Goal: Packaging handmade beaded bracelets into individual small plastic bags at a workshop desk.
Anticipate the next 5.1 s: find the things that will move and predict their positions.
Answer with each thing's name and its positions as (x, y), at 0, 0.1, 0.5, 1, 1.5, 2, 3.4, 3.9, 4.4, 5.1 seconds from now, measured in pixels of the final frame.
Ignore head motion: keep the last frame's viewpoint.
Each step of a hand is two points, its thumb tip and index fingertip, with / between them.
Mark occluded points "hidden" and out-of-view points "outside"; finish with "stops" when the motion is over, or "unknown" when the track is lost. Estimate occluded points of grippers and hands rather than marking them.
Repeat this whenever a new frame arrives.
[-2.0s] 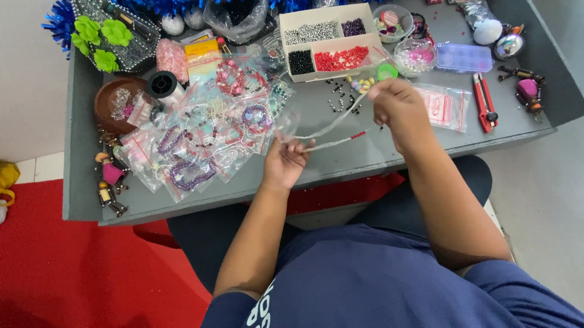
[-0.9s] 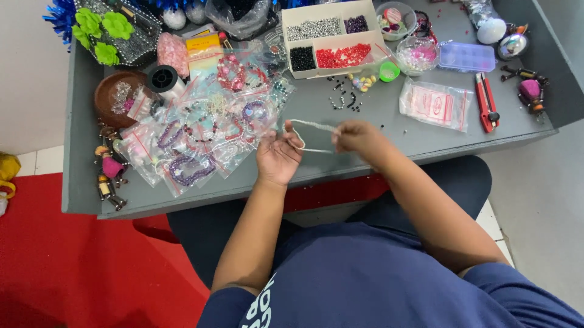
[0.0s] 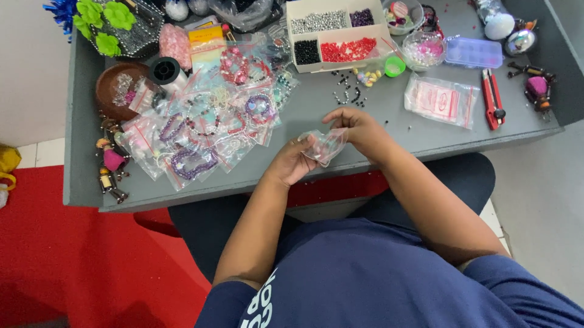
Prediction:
white and red beaded strand: (325, 150) (323, 152) (320, 152) (328, 138) (338, 128) (347, 122) (341, 123) (351, 140) (342, 156) (328, 148)
small clear zip bag: (324, 145) (320, 144) (308, 142) (310, 130) (313, 129) (323, 134) (325, 129) (336, 142) (337, 166) (328, 157)
left hand: (313, 136)/(317, 146) (311, 131)/(311, 146) (299, 137)/(301, 150) (298, 128)/(305, 140) (301, 130)/(316, 138) (307, 133)/(323, 137) (307, 138)/(322, 126) (297, 147)/(311, 109) (350, 153)/(345, 150) (330, 137)/(328, 141)
right hand: (329, 137)/(323, 121) (326, 134)/(321, 121) (313, 152)/(312, 150) (329, 134)/(329, 135) (341, 125)/(342, 123) (357, 119)/(356, 116) (356, 116)/(355, 113) (359, 135)/(357, 131) (347, 151)/(343, 147) (333, 148)/(330, 112)

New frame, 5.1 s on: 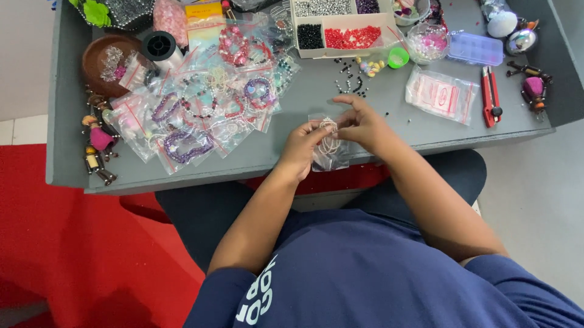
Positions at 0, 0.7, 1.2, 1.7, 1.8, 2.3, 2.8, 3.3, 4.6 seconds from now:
white and red beaded strand: (329, 137) (326, 137) (333, 132) (328, 133) (326, 134) (319, 141) (313, 140) (324, 152) (321, 151)
left hand: (333, 126)/(330, 129) (323, 121)/(322, 123) (325, 120)/(326, 123) (311, 117)/(317, 120) (309, 117)/(314, 120) (304, 115)/(309, 121) (306, 117)/(306, 115) (321, 124)/(322, 121) (318, 122)/(321, 129)
right hand: (334, 138)/(333, 100) (334, 136)/(330, 120) (343, 115)/(338, 116) (342, 115)/(339, 115) (341, 116)/(337, 116) (330, 130)/(330, 126) (319, 145)/(317, 137) (318, 136)/(317, 132) (328, 131)/(327, 132)

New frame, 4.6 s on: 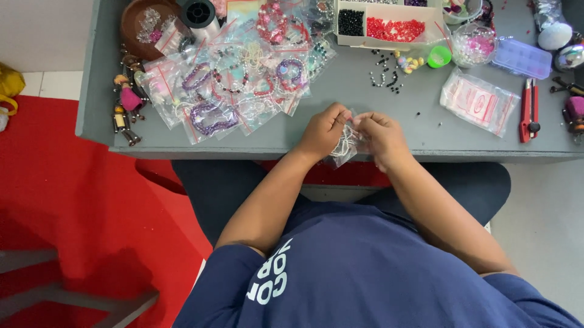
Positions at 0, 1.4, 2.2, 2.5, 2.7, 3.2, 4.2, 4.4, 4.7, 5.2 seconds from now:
white and red beaded strand: (345, 142) (340, 137) (350, 132) (348, 125) (301, 101) (250, 57) (240, 60) stops
small clear zip bag: (346, 140) (349, 134) (357, 117) (358, 111) (306, 91) (245, 48) (240, 55) stops
left hand: (347, 112)/(348, 120) (342, 104)/(346, 111) (342, 100)/(353, 96) (352, 126)/(351, 119) (308, 102)/(303, 91) (246, 70)/(217, 51) (356, 133)/(354, 113) (354, 132)/(352, 116) stops
right hand: (355, 123)/(354, 124) (379, 120)/(376, 123) (393, 102)/(391, 102) (395, 98)/(391, 94) (380, 113)/(376, 110) (374, 122)/(371, 121) (371, 122)/(369, 120) (371, 120)/(368, 120) (371, 123)/(368, 121) (452, 109)/(476, 95)

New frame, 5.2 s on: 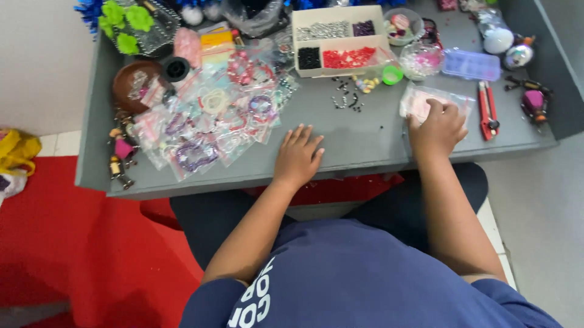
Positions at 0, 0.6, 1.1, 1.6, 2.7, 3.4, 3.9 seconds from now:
pack of empty zip bags: (435, 105) (429, 111) (425, 110) (325, 125) (314, 133) (315, 142) (314, 143)
left hand: (322, 150)/(321, 138) (322, 150)/(321, 139) (320, 149)/(320, 138) (315, 156)/(292, 114) (299, 147)/(298, 142) (298, 158)/(305, 149) (299, 156)/(304, 152)
right hand: (412, 117)/(429, 102) (454, 122)/(467, 124) (459, 105)/(462, 107) (353, 120)/(355, 118) (329, 137)/(335, 126) (330, 143)/(332, 134) (323, 141)/(325, 134)

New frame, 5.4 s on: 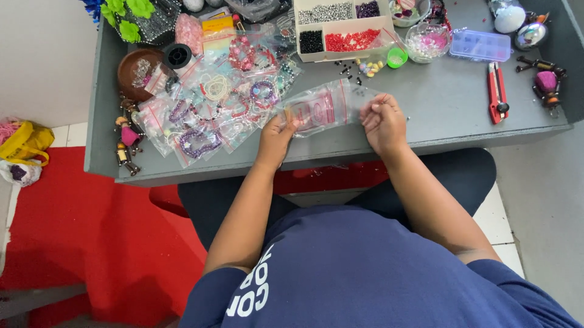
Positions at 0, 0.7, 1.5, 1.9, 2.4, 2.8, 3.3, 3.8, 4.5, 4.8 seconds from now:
pack of empty zip bags: (313, 108) (294, 95) (317, 126) (363, 96) (440, 86) (440, 86) (435, 86) (472, 89) (456, 102) (449, 111)
small clear zip bag: (360, 104) (353, 119) (350, 159) (395, 134) (447, 147) (323, 143) (303, 121) (303, 136) stops
left hand: (300, 120)/(298, 119) (284, 111)/(280, 115) (299, 130)/(301, 127) (289, 121)/(294, 116) (295, 122)/(301, 120) (315, 144)/(322, 125) (302, 123)/(306, 125) stops
right hand: (372, 105)/(376, 103) (373, 105)/(376, 102) (336, 122)/(340, 112) (397, 99)/(397, 102) (444, 118)/(454, 137) (328, 130)/(321, 127) (451, 99)/(474, 94) (504, 62)/(519, 33) (498, 110)/(490, 96) (486, 88)/(482, 69)

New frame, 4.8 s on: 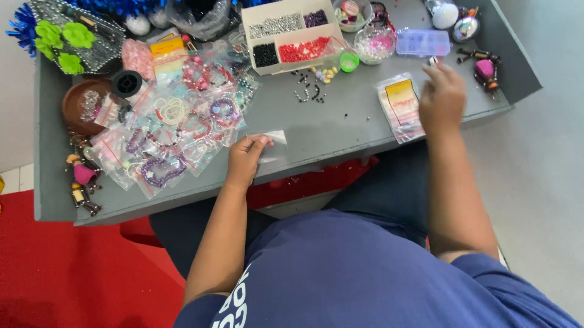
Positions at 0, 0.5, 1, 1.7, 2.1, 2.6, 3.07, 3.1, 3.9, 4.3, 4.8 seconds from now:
pack of empty zip bags: (402, 108) (398, 99) (399, 96) (421, 100) (398, 100) stops
small clear zip bag: (271, 149) (274, 147) (275, 149) (275, 148) (275, 147) (274, 142) (267, 158) (267, 158) (280, 130) (277, 127) (277, 125)
left hand: (264, 139)/(271, 142) (267, 136)/(271, 139) (269, 138)/(272, 142) (269, 139)/(273, 142) (268, 137)/(272, 142) (267, 136)/(273, 138) (263, 153)/(270, 135) (263, 154)/(271, 137) (276, 143)/(271, 137) (274, 141)/(278, 141) (274, 138)/(276, 140)
right hand: (431, 83)/(425, 66) (371, 103)/(378, 84) (369, 103)/(372, 87) (359, 108)/(372, 80) (365, 69)/(379, 67) (442, 96)/(441, 84) (275, 143)/(276, 111) (271, 143)/(271, 114) (281, 136)/(285, 133) (280, 144)/(280, 142) (281, 144)/(281, 143)

